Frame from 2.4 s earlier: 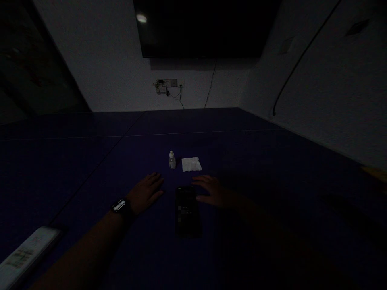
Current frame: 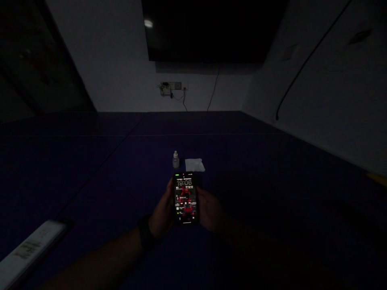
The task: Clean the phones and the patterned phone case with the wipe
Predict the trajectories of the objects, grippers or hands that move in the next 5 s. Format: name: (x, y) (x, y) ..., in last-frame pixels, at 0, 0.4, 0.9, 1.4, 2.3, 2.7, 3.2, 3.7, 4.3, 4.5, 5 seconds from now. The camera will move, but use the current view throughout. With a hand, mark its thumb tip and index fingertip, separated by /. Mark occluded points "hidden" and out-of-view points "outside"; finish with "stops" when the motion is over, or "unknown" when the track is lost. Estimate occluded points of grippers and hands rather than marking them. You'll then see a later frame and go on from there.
left hand: (173, 184)/(181, 176) (171, 184)/(180, 176) (172, 182)/(181, 178) (169, 180)/(183, 180) (169, 181)/(185, 181) (168, 180)/(184, 180) (169, 180)/(184, 181) (170, 180)/(185, 185) (170, 181)/(185, 185) (169, 181)/(185, 185) (166, 180)/(179, 176)
right hand: (193, 185)/(179, 192) (193, 184)/(179, 191) (192, 185)/(182, 191) (188, 187)/(180, 185) (187, 190)/(179, 188) (186, 189)/(178, 188) (186, 189)/(179, 189) (185, 190)/(179, 183) (186, 189)/(179, 184) (185, 189)/(179, 185) (192, 182)/(186, 178)

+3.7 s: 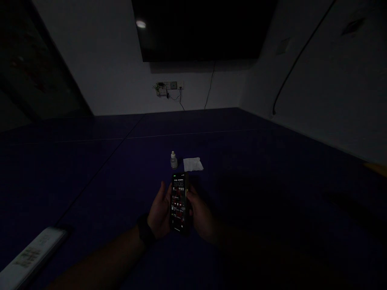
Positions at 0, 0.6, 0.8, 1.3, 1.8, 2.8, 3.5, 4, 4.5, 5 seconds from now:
blue smartphone: (179, 202) (179, 202) (179, 201) (180, 196) (179, 202) (180, 218) (182, 221) (187, 214) (186, 216) (187, 218)
patterned phone case: hidden hidden hidden (180, 197) (179, 202) (181, 217) (182, 221) (187, 214) (186, 216) (187, 218)
left hand: (167, 181)/(183, 185) (167, 181)/(182, 185) (167, 182)/(183, 185) (164, 181)/(176, 176) (166, 195)/(181, 183) (182, 218)/(182, 220) (183, 220)/(180, 225) (183, 217)/(183, 221) (181, 217)/(180, 224) (184, 219)/(183, 227)
right hand: (182, 190)/(177, 183) (183, 189)/(177, 184) (182, 189)/(177, 186) (189, 182)/(184, 178) (190, 185)/(183, 184) (188, 219)/(181, 220) (191, 222)/(185, 225) (191, 216)/(178, 209) (190, 218)/(178, 218) (193, 221)/(179, 217)

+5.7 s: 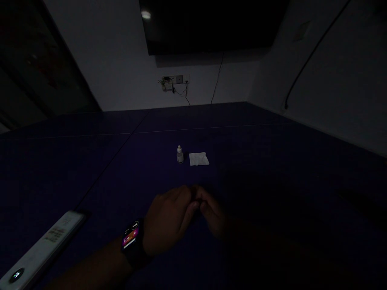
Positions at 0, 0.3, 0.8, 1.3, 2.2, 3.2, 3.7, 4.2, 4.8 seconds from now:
blue smartphone: hidden hidden hidden hidden (200, 218) hidden hidden (205, 206) (203, 211)
left hand: (198, 202)/(192, 208) (198, 201)/(194, 209) (195, 196)/(188, 207) (198, 197)/(193, 207) (203, 187)/(198, 197) (206, 187)/(205, 197) stops
right hand: (201, 204)/(190, 208) (201, 203)/(190, 208) (198, 195)/(191, 204) (196, 199)/(192, 206) (182, 219)/(203, 193) (188, 203)/(203, 191) unknown

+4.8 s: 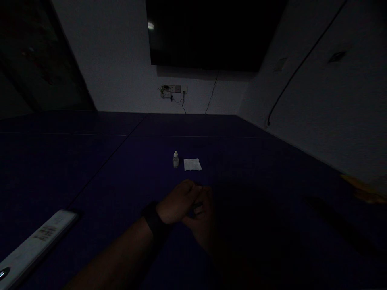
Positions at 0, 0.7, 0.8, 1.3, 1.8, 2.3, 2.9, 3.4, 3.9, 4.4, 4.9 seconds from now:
blue smartphone: (196, 209) (198, 195) (199, 190) (204, 196) (199, 196) stops
patterned phone case: hidden (186, 193) (183, 190) (169, 202) (167, 203) (168, 203) (163, 200) stops
white wipe: (192, 164) (192, 164) (192, 164) (192, 164) (192, 164) (192, 164) (192, 164) (192, 164) (193, 164) (199, 158) (193, 158)
left hand: (202, 186)/(198, 199) (199, 208)/(196, 191) (197, 206)/(191, 187) (176, 180)/(165, 177) (177, 184)/(168, 182) (177, 182)/(167, 181) (161, 175)/(156, 177) (152, 181)/(149, 177) (153, 180)/(150, 176) (165, 163)/(164, 159) unknown
right hand: (181, 213)/(189, 198) (189, 201)/(204, 180) (196, 195)/(206, 178) (207, 179)/(203, 178) (198, 179)/(197, 177) (199, 182)/(199, 184) (201, 174)/(199, 173) (181, 150)/(182, 148) (194, 159)/(195, 157) (203, 154)/(200, 154) (198, 157)/(195, 155)

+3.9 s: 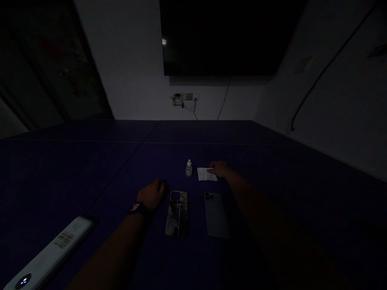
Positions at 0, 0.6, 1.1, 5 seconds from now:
white wipe: (207, 174) (214, 168) (207, 168) (204, 171)
left hand: (165, 190)/(162, 186) (178, 172)/(177, 168) unknown
right hand: (207, 168)/(209, 166) (219, 164)/(214, 163) (213, 167)/(209, 164) (208, 165)/(204, 163)

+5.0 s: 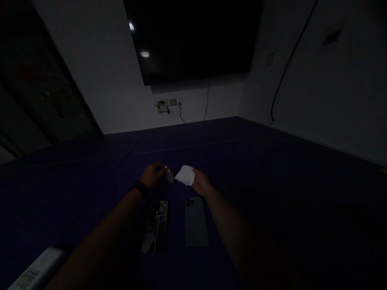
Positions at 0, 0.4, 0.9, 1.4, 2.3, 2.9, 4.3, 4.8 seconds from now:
patterned phone case: (155, 226) (156, 227) (162, 214) (175, 223) (175, 227) (172, 226) (170, 228) (155, 255)
white wipe: (186, 176) (186, 175) (189, 175) (197, 178) (170, 202) (168, 207) (170, 211) (161, 230)
right hand: (191, 169)/(187, 167) (192, 170)/(188, 167) (194, 170)/(191, 166) (197, 172)/(197, 172) (173, 215)/(160, 208) (171, 217)/(160, 211) (174, 216)/(164, 211) (164, 234)/(155, 230)

